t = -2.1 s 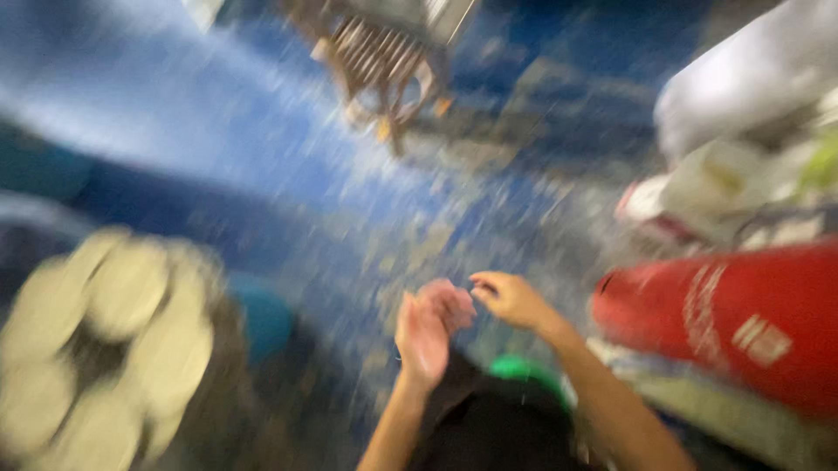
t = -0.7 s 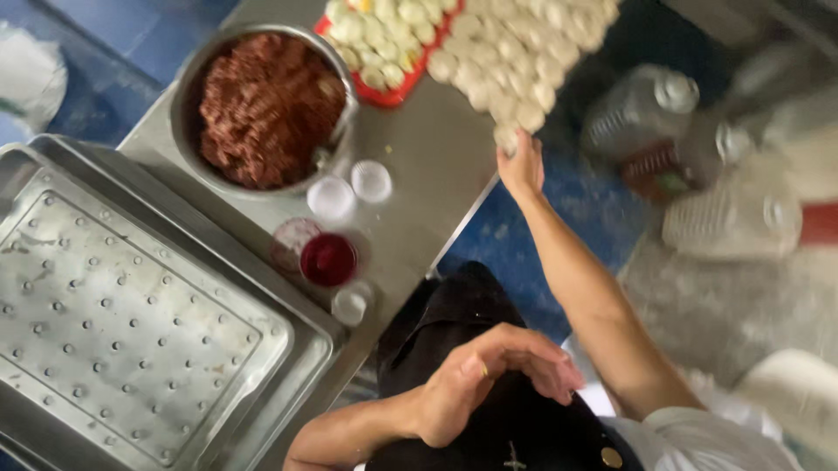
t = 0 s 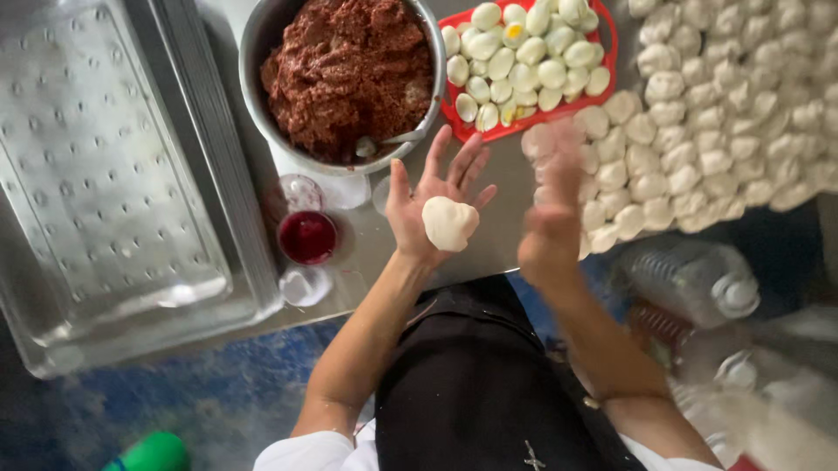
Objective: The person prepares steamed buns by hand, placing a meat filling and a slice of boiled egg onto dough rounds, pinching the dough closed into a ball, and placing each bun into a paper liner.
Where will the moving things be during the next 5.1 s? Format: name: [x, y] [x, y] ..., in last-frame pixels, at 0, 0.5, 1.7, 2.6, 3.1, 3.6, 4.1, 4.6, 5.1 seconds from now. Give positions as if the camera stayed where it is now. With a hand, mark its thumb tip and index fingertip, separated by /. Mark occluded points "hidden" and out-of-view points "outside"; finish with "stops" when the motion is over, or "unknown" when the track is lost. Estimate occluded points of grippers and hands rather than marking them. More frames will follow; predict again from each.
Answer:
white dough piece (bun): [449, 222] [429, 217] [393, 212] [377, 186] [331, 135] [362, 189] [369, 148] [369, 149] [363, 145]
metal spoon: [388, 141] [388, 141] [390, 138] [409, 135] [403, 125] [399, 139] [384, 136] [402, 121] [405, 122]
left hand: [391, 162]/[449, 130] [359, 184]/[416, 125] [390, 210]/[397, 195] [361, 181]/[373, 174] [306, 133]/[326, 118] [344, 175]/[355, 164] [361, 134]/[365, 123] [367, 140]/[367, 128] [362, 138]/[356, 125]
right hand: [490, 210]/[481, 202] [386, 173]/[385, 103] [400, 142]/[412, 134] [438, 139]/[430, 138] [439, 144]/[426, 127] [428, 141]/[416, 135] [418, 162]/[402, 141] [427, 146]/[418, 126] [430, 151]/[421, 130]

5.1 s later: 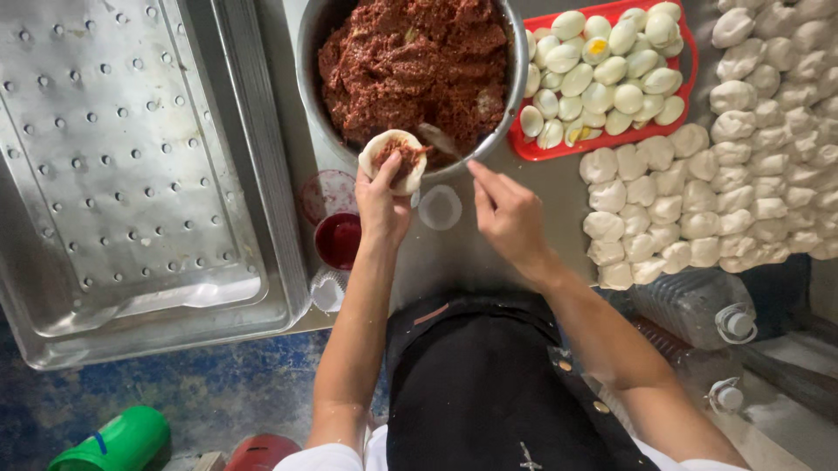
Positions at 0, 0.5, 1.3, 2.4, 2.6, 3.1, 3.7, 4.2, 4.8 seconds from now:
white dough piece (bun): [394, 161] [398, 165] [400, 185] [459, 197] [483, 197] [462, 191] [467, 200] [470, 214] [452, 185]
metal spoon: [449, 147] [467, 150] [475, 124] stops
boiled egg slice: hidden hidden [587, 123] [545, 137] [489, 177] [466, 192] [472, 204] [475, 218] [459, 178]
left hand: [395, 154]/[388, 138] [399, 161]/[395, 144] [390, 176]/[400, 162] [450, 183]/[461, 173] [458, 179]/[487, 173] [468, 193]/[465, 168] [480, 213]/[473, 175] [485, 224]/[483, 185] [462, 197]/[440, 165]
right hand: [478, 185]/[471, 161] [477, 163]/[476, 144] [574, 128]/[587, 116] [544, 142]/[550, 132] [483, 185]/[493, 168] [488, 208]/[481, 186] [491, 219]/[488, 201] [485, 202]/[486, 189] [477, 213]/[490, 192]

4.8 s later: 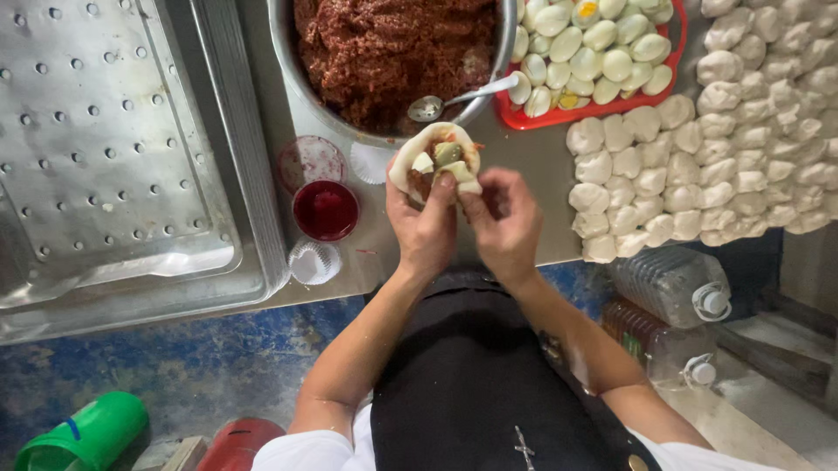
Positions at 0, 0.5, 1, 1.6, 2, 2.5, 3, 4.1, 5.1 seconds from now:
white dough piece (bun): [437, 162] [449, 168] [445, 174] [454, 179] [466, 184] [467, 189] [463, 205] [449, 199] [451, 193]
boiled egg slice: [445, 156] [458, 164] [445, 173] [454, 170] [464, 173] hidden hidden hidden hidden
left hand: [447, 175]/[425, 141] [458, 183]/[441, 147] [458, 186]/[442, 148] [450, 188]/[452, 150] [457, 193]/[465, 154] [465, 198]/[471, 162] [457, 205]/[477, 170] [418, 197]/[434, 154] [401, 171]/[458, 166]
right hand: [463, 192]/[476, 171] [485, 188]/[502, 156] [475, 192]/[481, 172] [480, 191]/[487, 168] [483, 195]/[482, 162] [479, 201]/[487, 173] [470, 215]/[476, 193] [466, 207]/[468, 189] [471, 198]/[476, 183]

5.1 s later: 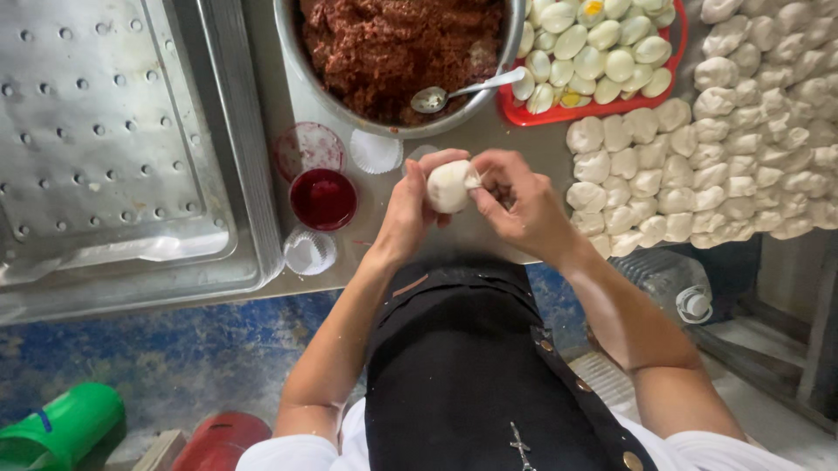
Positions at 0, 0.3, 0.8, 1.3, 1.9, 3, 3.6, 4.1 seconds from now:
white dough piece (bun): [452, 186] [452, 192] [454, 211] [438, 185] [494, 286] [519, 192] stops
white dough piece (bun): [585, 198] [585, 198] [585, 198] [585, 198] [585, 198] [587, 199] [665, 400] [518, 321]
white paper liner: [419, 156] [419, 156] [419, 156] [419, 156] [482, 281] [520, 193] stops
left hand: [405, 159]/[462, 157] [417, 160]/[470, 163] [432, 192]/[453, 184] [390, 201]/[407, 194] [366, 201]/[395, 197] [582, 338]/[597, 340] [529, 261]/[577, 204] [462, 231]/[509, 185]
right hand: [475, 190]/[480, 176] [469, 196]/[475, 182] [463, 221]/[465, 212] [445, 210]/[439, 174] [504, 302]/[482, 277] [576, 195]/[584, 186] [737, 388]/[730, 296] [593, 330]/[599, 214]

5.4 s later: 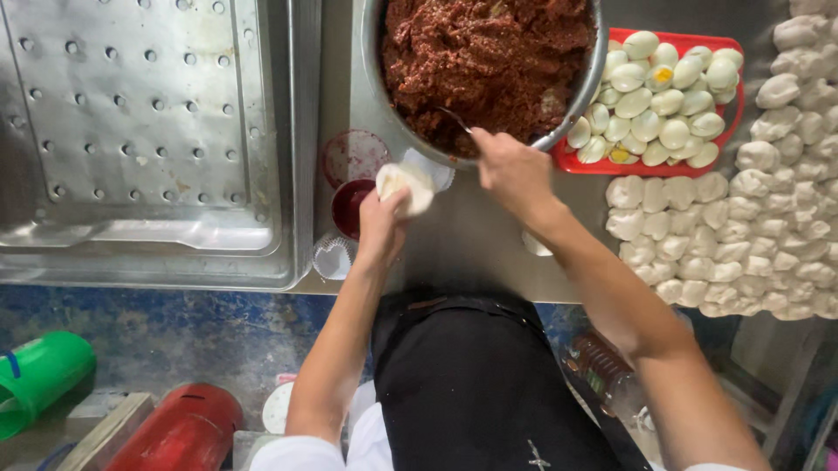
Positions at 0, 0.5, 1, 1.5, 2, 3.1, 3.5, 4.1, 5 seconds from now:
white dough piece (bun): [405, 188] [402, 174] [407, 122] [402, 184] [384, 133] [402, 172] [434, 190] [438, 198] [456, 174]
metal spoon: [458, 122] [460, 135] [481, 138] [471, 149] [480, 140] [484, 143] [472, 175] [484, 155] [506, 142]
left hand: [401, 185]/[410, 174] [395, 174]/[402, 163] [378, 92]/[408, 93] [386, 168]/[398, 156] [356, 118]/[376, 108] [383, 157]/[393, 145] [424, 178]/[430, 167] [424, 183]/[429, 169] [443, 168]/[440, 149]
right hand: [482, 155]/[477, 135] [487, 146]/[478, 139] [514, 175]/[506, 154] [500, 163]/[489, 154] [504, 163]/[500, 151] [507, 160]/[500, 150] [507, 192]/[493, 183] [516, 181]/[510, 181] [520, 157]/[522, 140]

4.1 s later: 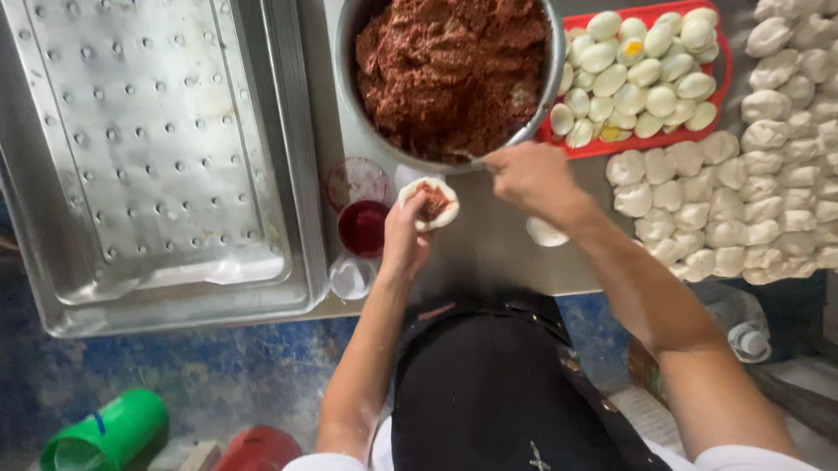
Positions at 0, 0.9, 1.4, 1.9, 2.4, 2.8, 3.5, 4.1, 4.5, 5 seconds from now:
white dough piece (bun): [429, 204] [429, 180] [412, 193] [420, 203] [431, 210] [449, 223] [461, 214] [480, 205] [477, 207] [485, 213]
metal spoon: [469, 157] [486, 141] [504, 149] stops
boiled egg slice: [579, 133] [579, 133] [573, 131] [572, 135] [568, 142] [498, 190] [509, 190] [519, 199] [477, 205] [484, 215]
left hand: [418, 193]/[421, 180] [430, 175]/[424, 158] [413, 190]/[408, 175] [423, 198]/[419, 185] [434, 206]/[431, 192] [455, 220]/[453, 208] [467, 211]/[465, 199] [483, 197]/[483, 188] [478, 203]/[484, 191] [483, 218]/[494, 192]
right hand: [502, 175]/[498, 176] [500, 152]/[500, 136] [560, 141]/[585, 117] [576, 140]/[583, 132] [558, 149]/[569, 134] [500, 191]/[491, 183] [509, 186]/[509, 179] [521, 199]/[523, 186] [494, 219]/[494, 205] [509, 205]/[507, 193]

